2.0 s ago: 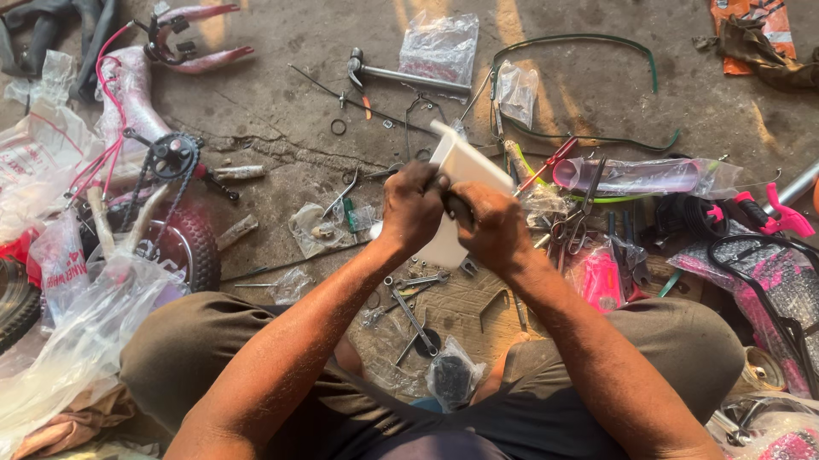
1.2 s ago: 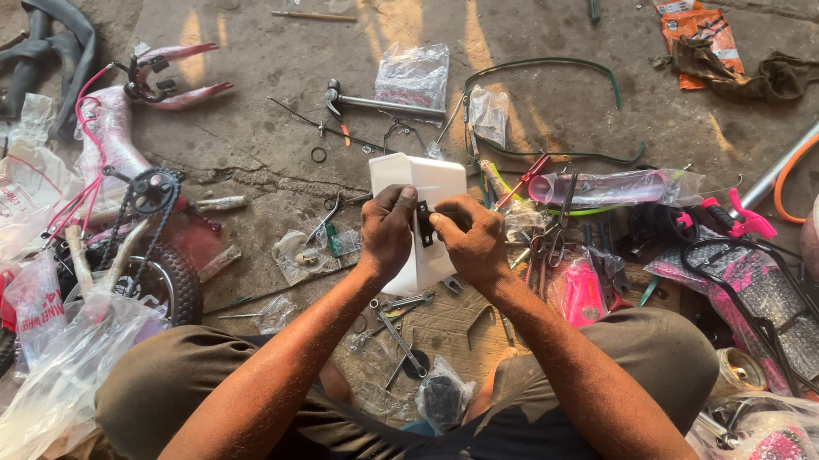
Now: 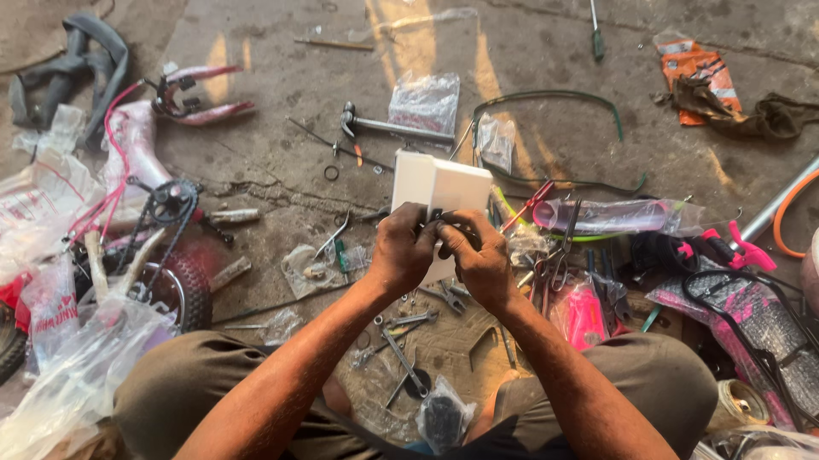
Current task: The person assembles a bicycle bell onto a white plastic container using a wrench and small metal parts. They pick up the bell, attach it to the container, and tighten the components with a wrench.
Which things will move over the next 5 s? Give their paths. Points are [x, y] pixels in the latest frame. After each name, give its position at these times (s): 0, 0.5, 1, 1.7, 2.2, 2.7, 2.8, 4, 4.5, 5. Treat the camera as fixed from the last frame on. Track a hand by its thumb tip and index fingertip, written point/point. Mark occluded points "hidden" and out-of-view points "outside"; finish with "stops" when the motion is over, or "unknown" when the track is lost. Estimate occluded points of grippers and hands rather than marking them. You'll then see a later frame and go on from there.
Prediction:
white plastic basket: [438, 198] [423, 206] [460, 216] [438, 228] [427, 240] [427, 241] [429, 236] [437, 202] [463, 228] [418, 241]
small black slotted metal bracket: [435, 220] [441, 222] [430, 261] [436, 205] [431, 217] [434, 238] [425, 244] [437, 227] [457, 245] [435, 258]
left hand: [434, 222]/[432, 224] [434, 207]/[439, 220] [435, 203]/[431, 220] [417, 198]/[424, 220] [419, 212]/[425, 233] [405, 200]/[402, 230] [409, 200]/[405, 228] [435, 203]/[432, 221] [456, 220]/[438, 242] [423, 238]/[434, 249]
right hand: [448, 233]/[446, 226] [453, 222]/[444, 223] [439, 259]/[432, 267] [450, 217]/[447, 206] [444, 222]/[436, 218] [448, 237]/[443, 234] [441, 242]/[437, 241] [447, 231]/[444, 228] [464, 245]/[463, 232] [447, 258]/[444, 249]

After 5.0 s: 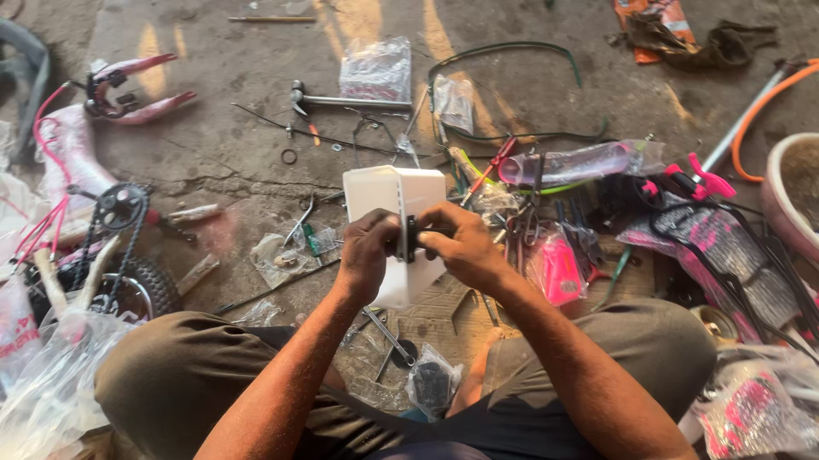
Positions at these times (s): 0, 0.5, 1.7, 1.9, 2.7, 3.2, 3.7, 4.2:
white plastic basket: [390, 224] [394, 258] [386, 249] [423, 275] [473, 254] [479, 251] [456, 241] [456, 241]
small black slotted metal bracket: [409, 238] [414, 255] [416, 246] [420, 239] [529, 227] [521, 196] [556, 208] hidden
left hand: [395, 220]/[407, 230] [402, 252]/[406, 246] [416, 224]/[418, 246] [414, 217]/[427, 239] [422, 239]/[416, 245] [481, 223]/[480, 230] [551, 213]/[546, 219] [599, 197]/[590, 191]
right hand: [421, 236]/[417, 228] [424, 251]/[420, 245] [424, 234]/[422, 229] [430, 228]/[429, 224] [536, 213]/[539, 207] [521, 201]/[524, 198] [572, 252]/[567, 223] [687, 202]/[677, 189]

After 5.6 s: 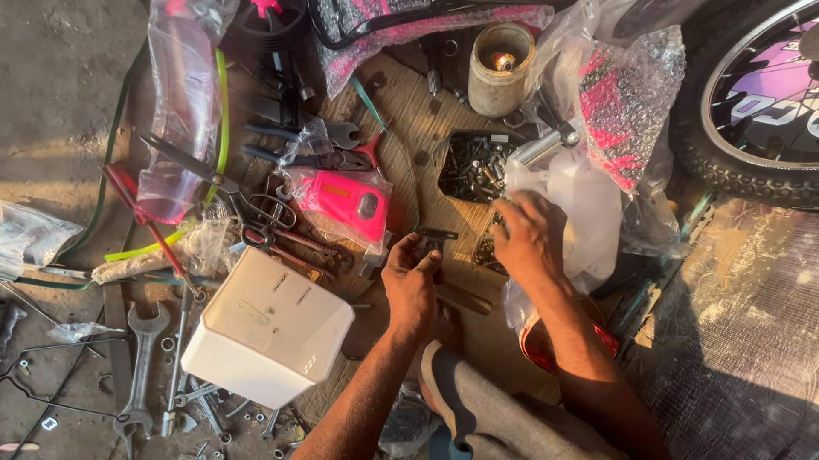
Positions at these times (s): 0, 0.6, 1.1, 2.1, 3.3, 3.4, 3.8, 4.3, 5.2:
small black slotted metal bracket: [436, 234] [431, 249] [434, 249] [439, 246] [442, 236] [441, 237] [445, 242] [443, 250] [445, 242]
clear plastic bag with white part: [576, 217] [587, 216] [579, 237] [579, 237] [579, 237] [594, 255] [594, 246] [570, 256] [570, 256]
left hand: [435, 251]/[424, 236] [417, 258]/[418, 245] [423, 261]/[420, 246] [431, 258]/[429, 244] stops
right hand: [495, 225]/[498, 202] [547, 224]/[551, 203] [492, 258]/[487, 251] [488, 234]/[506, 214] [496, 273]/[489, 243] [525, 262]/[514, 238] [530, 243]/[533, 227] [512, 279]/[494, 261] [488, 245]/[475, 218]

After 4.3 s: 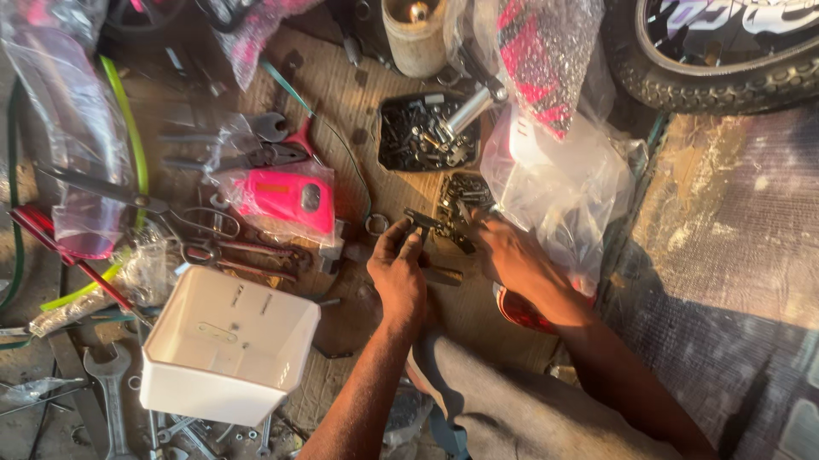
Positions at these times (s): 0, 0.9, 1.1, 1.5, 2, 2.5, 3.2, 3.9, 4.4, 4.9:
small black slotted metal bracket: [424, 221] [422, 213] [420, 212] [421, 208] [414, 212] [414, 212] [415, 205] [390, 163] [369, 136] [368, 134]
left hand: [415, 229]/[410, 214] [415, 227]/[408, 213] [413, 223]/[406, 210] [412, 225]/[407, 211] [409, 229]/[403, 215] [406, 227]/[401, 213] [408, 217]/[403, 208] [381, 179]/[372, 166] [378, 153]/[375, 147] [401, 153]/[381, 145]
right hand: [497, 233]/[476, 221] [466, 204]/[446, 180] [486, 224]/[473, 219] [523, 217]/[502, 207] [525, 237]/[510, 233] [436, 154]/[412, 142] [493, 153]/[469, 147] [475, 159]/[459, 162] [440, 110]/[434, 112] [452, 147]/[423, 140]

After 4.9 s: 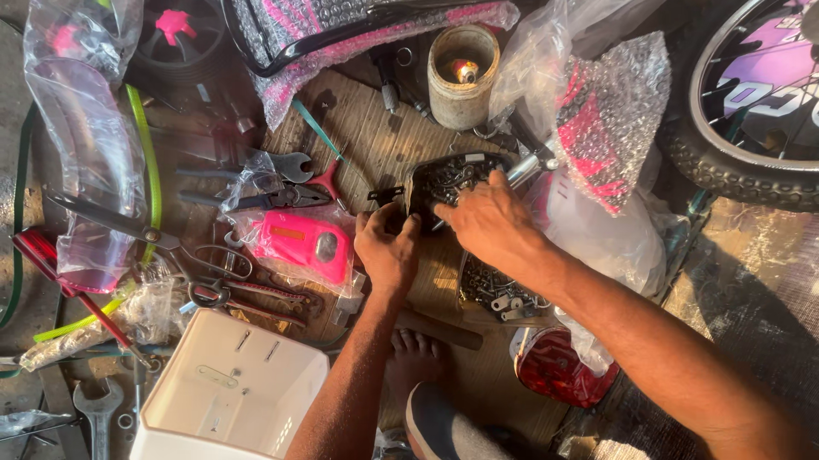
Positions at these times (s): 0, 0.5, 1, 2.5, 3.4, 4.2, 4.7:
right hand: [465, 218]/[438, 205] [439, 206]/[433, 194] [457, 213]/[444, 198] [438, 188]/[438, 201] [438, 172]/[441, 191] [443, 180]/[446, 199] [439, 183]/[445, 191]

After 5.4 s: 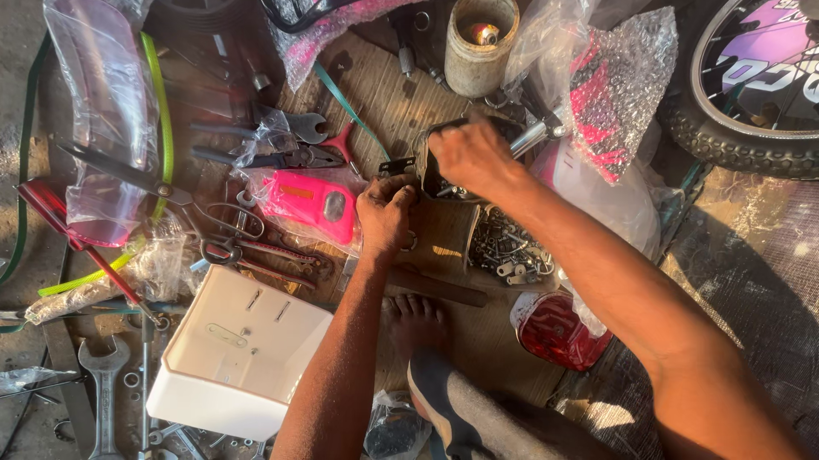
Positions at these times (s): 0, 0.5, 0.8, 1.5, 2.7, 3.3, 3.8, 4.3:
small black slotted metal bracket: [397, 165] [397, 162] [398, 161] [399, 162] [405, 163] [297, 223] outside outside
wooden-handled hammer: [415, 282] [415, 282] [415, 282] [415, 282] [415, 282] [427, 282] [249, 160] outside
left hand: [409, 188]/[410, 178] [407, 188]/[410, 177] [407, 185]/[412, 174] [406, 191]/[410, 177] [412, 190]/[402, 185] [321, 249]/[314, 243] outside outside
right hand: [448, 145]/[450, 152] [528, 240]/[514, 242] [507, 229]/[514, 230] [504, 231]/[515, 224] [467, 283]/[460, 272] [444, 299]/[445, 280] [323, 197]/[323, 173] outside

